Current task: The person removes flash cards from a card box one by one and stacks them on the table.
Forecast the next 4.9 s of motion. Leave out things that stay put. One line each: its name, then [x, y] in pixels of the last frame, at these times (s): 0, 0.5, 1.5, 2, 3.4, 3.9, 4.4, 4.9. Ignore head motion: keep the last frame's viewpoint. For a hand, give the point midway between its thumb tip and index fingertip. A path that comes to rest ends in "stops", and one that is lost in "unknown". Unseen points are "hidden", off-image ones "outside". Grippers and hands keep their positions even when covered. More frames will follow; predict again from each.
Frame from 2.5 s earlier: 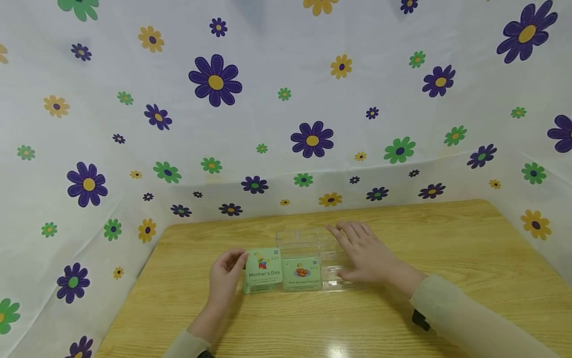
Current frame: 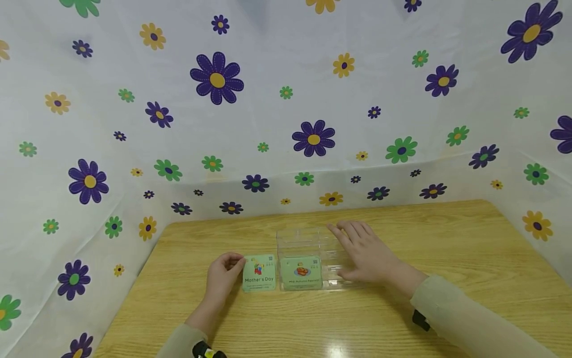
left hand: [239, 254] [239, 254] [239, 255] [239, 253] [245, 250] [251, 249] [257, 249] [264, 250]

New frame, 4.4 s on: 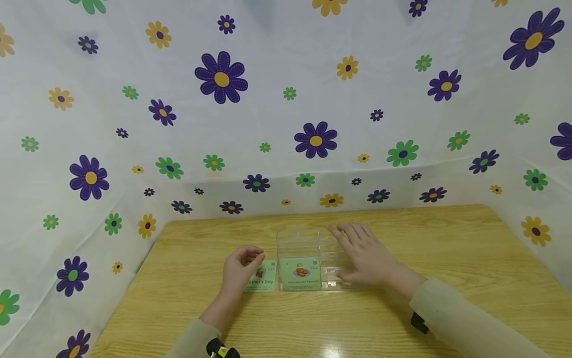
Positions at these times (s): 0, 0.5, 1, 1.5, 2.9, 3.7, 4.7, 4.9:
left hand: [257, 249] [263, 250] [269, 251] [273, 254] [276, 256] [275, 256] [273, 251] [273, 251]

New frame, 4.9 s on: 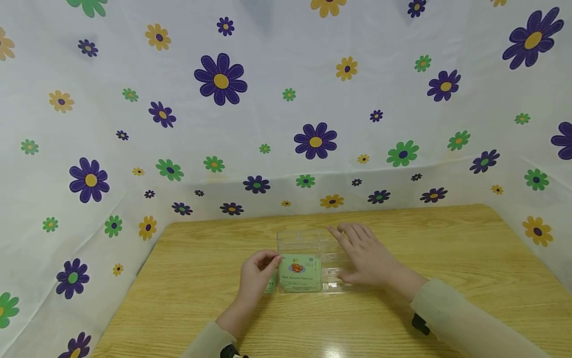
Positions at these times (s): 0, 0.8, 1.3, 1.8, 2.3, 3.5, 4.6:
green Mid-Autumn Festival flash card: [298, 271] [295, 266] [293, 266] [291, 265] [287, 265] [282, 266] [273, 268]
left hand: [273, 252] [270, 249] [268, 248] [266, 247] [262, 247] [258, 248] [251, 248]

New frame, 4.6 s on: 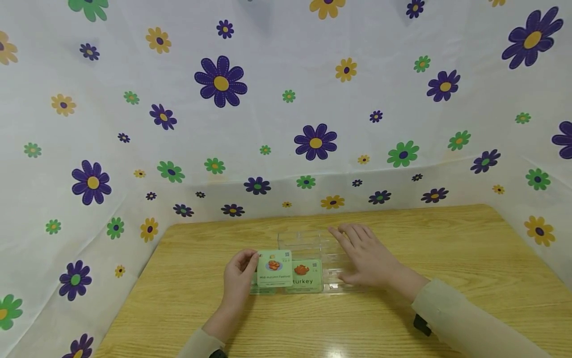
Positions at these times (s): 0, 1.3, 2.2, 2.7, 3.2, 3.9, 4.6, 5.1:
green Mid-Autumn Festival flash card: [274, 268] [263, 270] [257, 268] [258, 270] [259, 272] stops
left hand: [252, 249] [240, 250] [236, 249] [237, 252] [239, 253] stops

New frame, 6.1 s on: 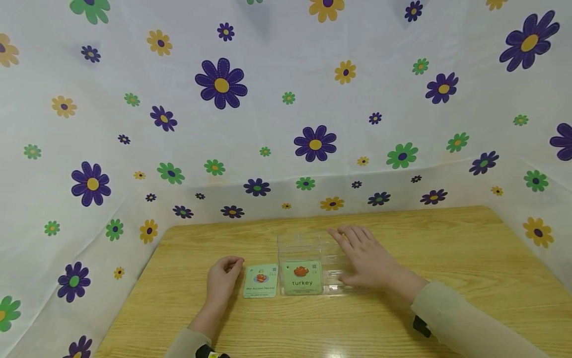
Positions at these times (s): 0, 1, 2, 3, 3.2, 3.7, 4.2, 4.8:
left hand: [236, 255] [239, 253] [249, 253] [259, 254] [262, 255] [267, 257] [270, 258] [272, 259]

